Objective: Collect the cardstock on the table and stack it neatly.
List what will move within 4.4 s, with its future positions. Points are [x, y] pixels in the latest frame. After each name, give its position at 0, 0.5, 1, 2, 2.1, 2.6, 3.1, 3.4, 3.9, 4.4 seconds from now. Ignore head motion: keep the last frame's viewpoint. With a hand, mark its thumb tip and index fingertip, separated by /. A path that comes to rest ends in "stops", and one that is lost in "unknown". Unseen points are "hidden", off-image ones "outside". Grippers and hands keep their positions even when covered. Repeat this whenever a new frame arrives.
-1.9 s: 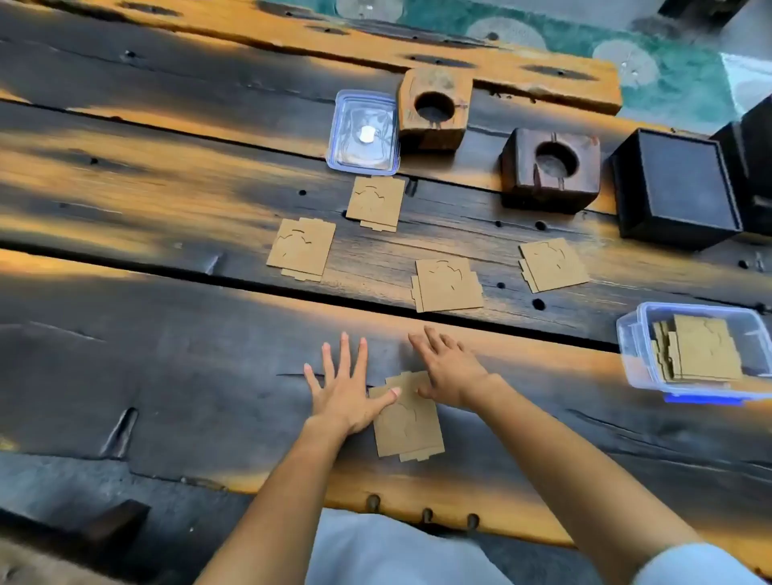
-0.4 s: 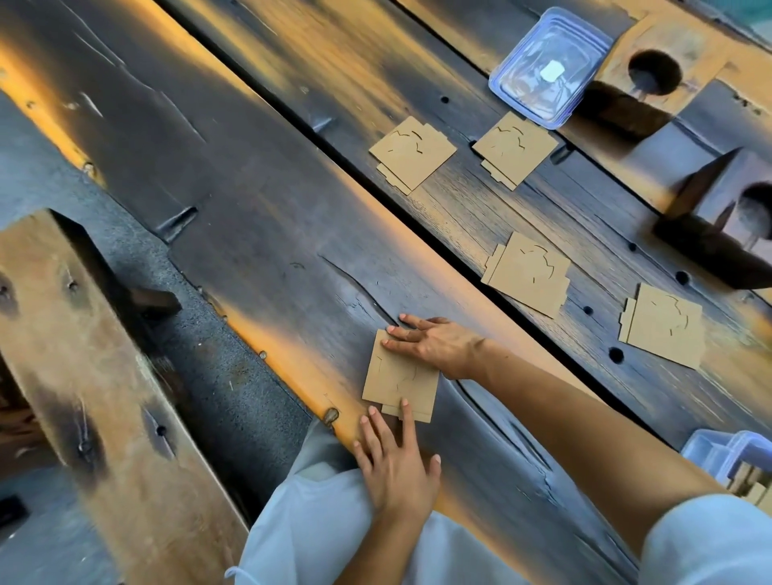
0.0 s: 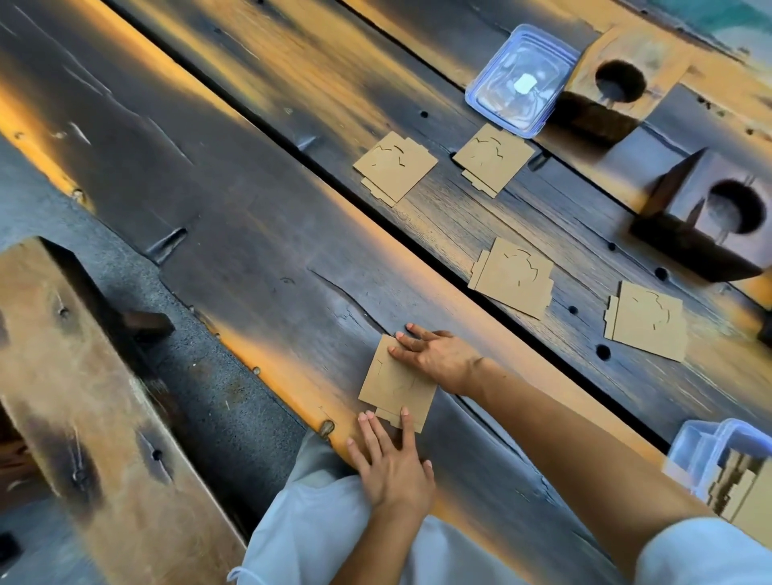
brown die-cut cardstock: [399, 384] [415, 377] [421, 371] [423, 372] [421, 373] [422, 374] stops
left hand: [426, 457]/[401, 404] [407, 444]/[402, 389] [377, 398]/[401, 358] [386, 375]/[422, 347] [384, 374]/[419, 350] [381, 373]/[418, 350] [434, 331]/[442, 287] [457, 258]/[462, 212] [478, 190]/[473, 148] [494, 184]/[496, 158]
right hand: [432, 369]/[391, 340] [455, 392]/[444, 341] [432, 406]/[462, 365] [430, 413]/[457, 374] [431, 415]/[457, 374] [431, 414]/[457, 374] [450, 351]/[484, 324] [473, 273]/[512, 251] [496, 201]/[534, 183] [510, 161]/[521, 148]

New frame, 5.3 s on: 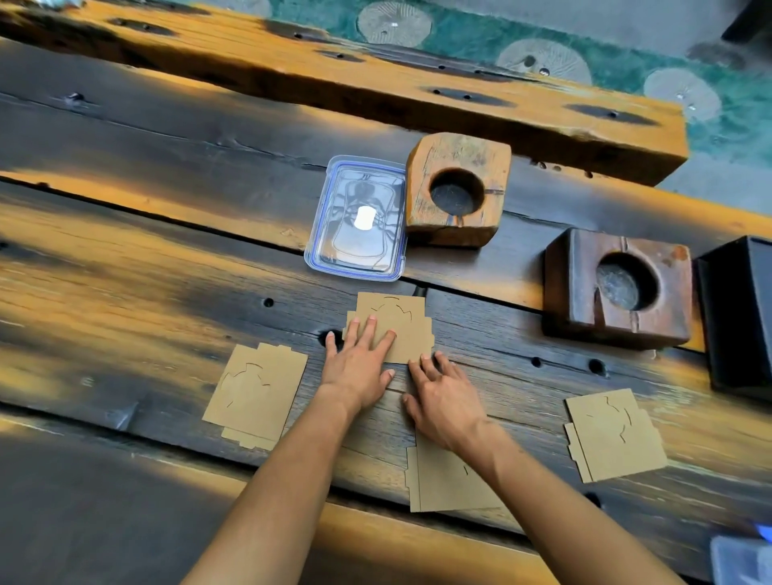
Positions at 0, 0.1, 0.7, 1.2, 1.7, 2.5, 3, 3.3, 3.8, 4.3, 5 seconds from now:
brown die-cut cardstock: [390, 327] [390, 327] [388, 325] [387, 325] [393, 355] [426, 534] outside outside outside outside outside
left hand: [393, 367]/[391, 325] [388, 367]/[391, 326] [370, 358]/[377, 312] [356, 361]/[367, 311] [360, 395]/[371, 338] outside/[393, 499] outside/[392, 570] outside outside outside outside
right hand: [404, 391]/[413, 356] [404, 392]/[413, 358] [414, 365]/[415, 305] [415, 364]/[415, 303] [428, 397]/[424, 330] outside/[460, 510] outside outside outside outside outside

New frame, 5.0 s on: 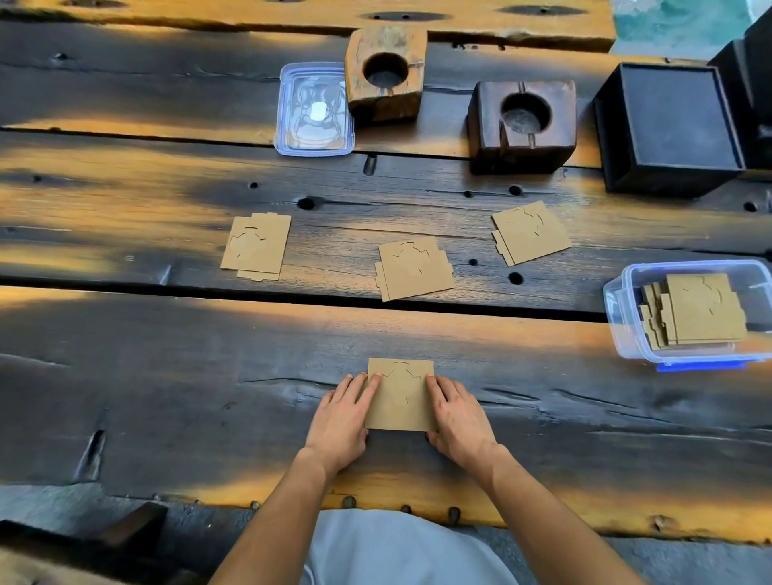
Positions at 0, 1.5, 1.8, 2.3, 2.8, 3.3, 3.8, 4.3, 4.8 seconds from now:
brown die-cut cardstock: [414, 269] [414, 269] [413, 267] [412, 269] [413, 268] [414, 275] [412, 294] [405, 340] [402, 374]
left hand: [365, 421]/[375, 368] [401, 320]/[382, 261] [399, 312]/[386, 255] [405, 306]/[391, 252] [394, 298]/[388, 252] [392, 305]/[392, 258] [389, 326]/[388, 276] [379, 372]/[379, 321] [374, 407]/[377, 354]
right hand: [429, 424]/[431, 368] [440, 315]/[452, 259] [438, 301]/[444, 248] [435, 297]/[436, 243] [436, 291]/[434, 242] [433, 299]/[432, 250] [432, 319]/[434, 268] [422, 370]/[428, 314] [418, 407]/[427, 346]

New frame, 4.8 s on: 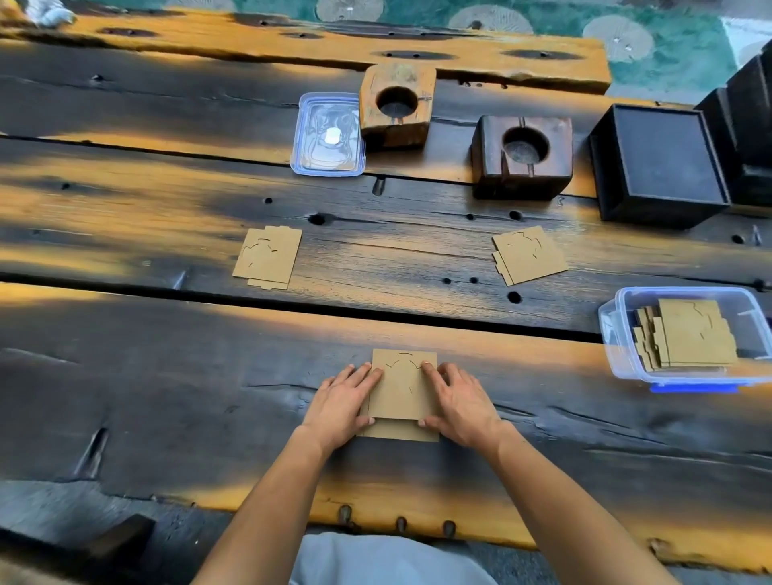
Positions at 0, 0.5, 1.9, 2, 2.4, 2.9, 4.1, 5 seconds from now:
brown die-cut cardstock: [403, 385] [398, 402] [404, 403] stops
brown die-cut cardstock: [530, 255] [530, 255] [530, 255] [530, 255] [530, 255] [530, 255] [528, 253] [515, 273]
left hand: [374, 416]/[379, 364] [369, 436]/[371, 389] [404, 408]/[377, 381] [412, 390]/[388, 366] [469, 357]/[456, 309] [501, 315]/[488, 270] [517, 280]/[509, 247] [490, 296]/[492, 265]
right hand: [417, 417]/[427, 358] [413, 435]/[421, 376] [421, 435]/[438, 376] [433, 415]/[453, 367] [500, 366]/[510, 321] [534, 319]/[536, 276] [545, 277]/[541, 242] [531, 308]/[527, 257]

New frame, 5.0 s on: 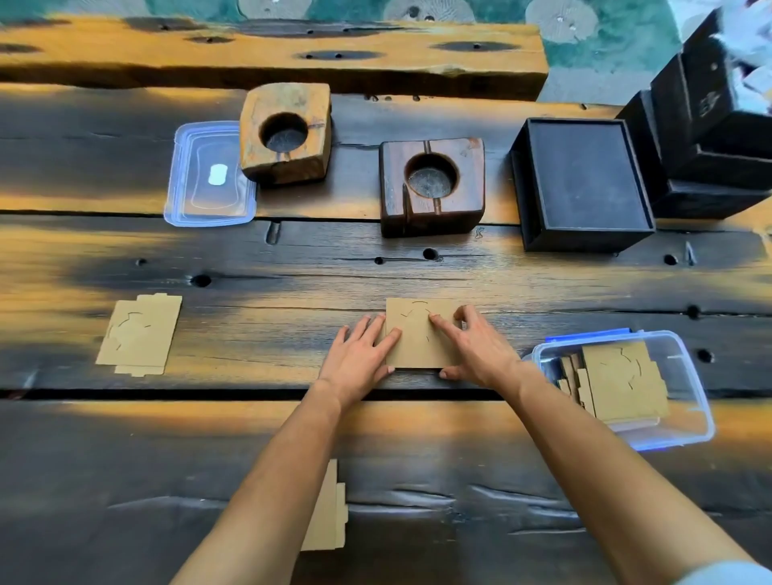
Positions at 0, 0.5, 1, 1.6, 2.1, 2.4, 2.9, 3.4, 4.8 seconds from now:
brown die-cut cardstock: [421, 333] [371, 368] [323, 420] [292, 481] [290, 502] [292, 502] [295, 500] stops
left hand: [393, 364]/[396, 325] [341, 403]/[345, 356] [292, 461]/[297, 409] [259, 521]/[269, 465] [258, 543]/[268, 485] [260, 544]/[270, 487] [258, 546]/[270, 487] [256, 551]/[270, 495] [173, 462]/[127, 423]
right hand: [439, 375]/[434, 313] [392, 412]/[387, 343] [343, 469]/[343, 393] [308, 535]/[314, 455] [310, 551]/[313, 471] [312, 548]/[314, 473] [326, 546]/[315, 474] [326, 544]/[314, 474] [225, 436]/[217, 376]

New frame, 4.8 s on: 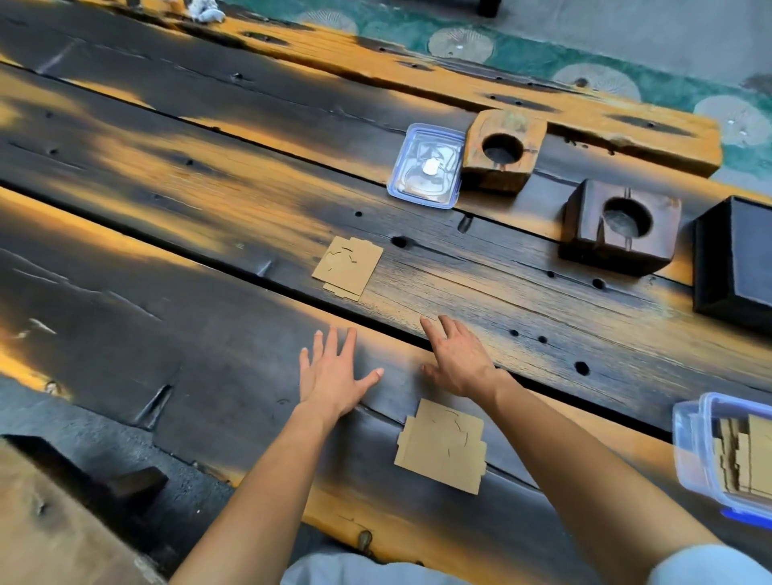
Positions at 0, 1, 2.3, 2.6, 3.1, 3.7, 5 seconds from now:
brown die-cut cardstock: [347, 267] [346, 261] [359, 267] [359, 268] [369, 272] [412, 315] [445, 444]
left hand: [380, 365]/[349, 323] [364, 298]/[343, 277] [348, 299]/[341, 254] [342, 294]/[339, 253] [351, 297]/[350, 256] [390, 340]/[392, 295] [417, 470]/[417, 420]
right hand: [422, 361]/[426, 313] [374, 281]/[374, 251] [382, 294]/[384, 260] [379, 296]/[380, 252] [388, 301]/[389, 255] [432, 349]/[436, 296] [463, 493]/[476, 444]

